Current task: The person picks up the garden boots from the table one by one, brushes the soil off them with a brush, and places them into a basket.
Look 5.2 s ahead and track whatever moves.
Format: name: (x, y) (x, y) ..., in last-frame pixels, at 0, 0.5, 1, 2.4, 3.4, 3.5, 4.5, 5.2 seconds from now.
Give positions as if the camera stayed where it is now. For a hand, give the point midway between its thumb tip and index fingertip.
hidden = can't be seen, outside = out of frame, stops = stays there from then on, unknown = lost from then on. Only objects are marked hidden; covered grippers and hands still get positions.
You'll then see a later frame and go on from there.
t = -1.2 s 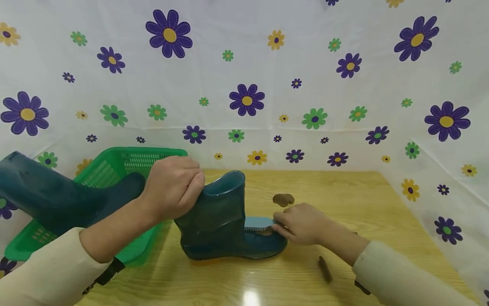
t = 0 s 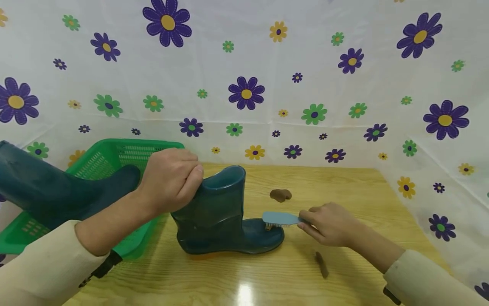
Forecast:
dark teal rubber boot: (217, 219) (218, 220) (217, 220) (211, 263) (214, 260) (211, 264) (208, 265) (213, 263)
light blue scrub brush: (283, 219) (260, 219) (306, 219) (241, 245) (205, 243) (204, 254) (209, 255) (209, 265)
left hand: (188, 174) (189, 176) (189, 176) (160, 276) (165, 233) (163, 240) (173, 253) (179, 245)
right hand: (289, 221) (269, 221) (309, 220) (253, 241) (223, 251) (223, 257) (223, 264) (219, 280)

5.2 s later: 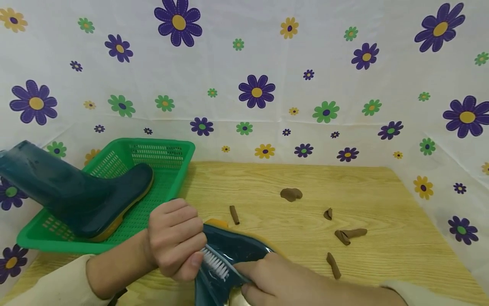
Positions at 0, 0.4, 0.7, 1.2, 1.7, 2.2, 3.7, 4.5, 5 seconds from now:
light blue scrub brush: (221, 263) (217, 263) (223, 266) (219, 264) (220, 253) (224, 257) (218, 262) (228, 261) (235, 255)
left hand: (192, 243) (194, 242) (191, 244) (195, 244) (198, 243) (193, 239) (191, 235) stops
right hand: (230, 278) (217, 269) (226, 270) (218, 271) (220, 255) (232, 264) (234, 273) (242, 271) (250, 264)

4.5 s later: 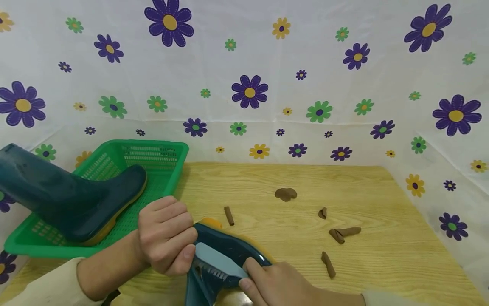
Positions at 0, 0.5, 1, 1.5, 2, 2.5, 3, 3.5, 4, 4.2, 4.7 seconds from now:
dark teal rubber boot: (216, 262) (215, 263) (214, 266) (215, 265) (221, 261) (213, 239) (216, 228) (192, 189) (133, 158) (117, 155) (97, 161)
light blue scrub brush: (222, 263) (228, 257) (237, 253) (238, 251) (253, 241) (284, 200) (300, 189) (315, 187) (332, 185) (338, 187) (348, 190)
left hand: (182, 238) (180, 236) (179, 230) (177, 228) (179, 219) (190, 212) (192, 190) (148, 145) (87, 106) (71, 103) (55, 108)
right hand: (236, 273) (244, 265) (253, 261) (254, 258) (266, 248) (290, 214) (301, 201) (316, 197) (334, 196) (339, 197) (349, 202)

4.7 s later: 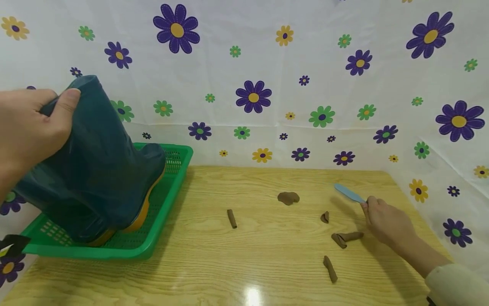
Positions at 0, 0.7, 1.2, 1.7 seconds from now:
dark teal rubber boot: (105, 163) (122, 191) (114, 194) (122, 210)
light blue scrub brush: (351, 194) (359, 200) (358, 203) hidden
left hand: (68, 112) (91, 154) (82, 148) unknown

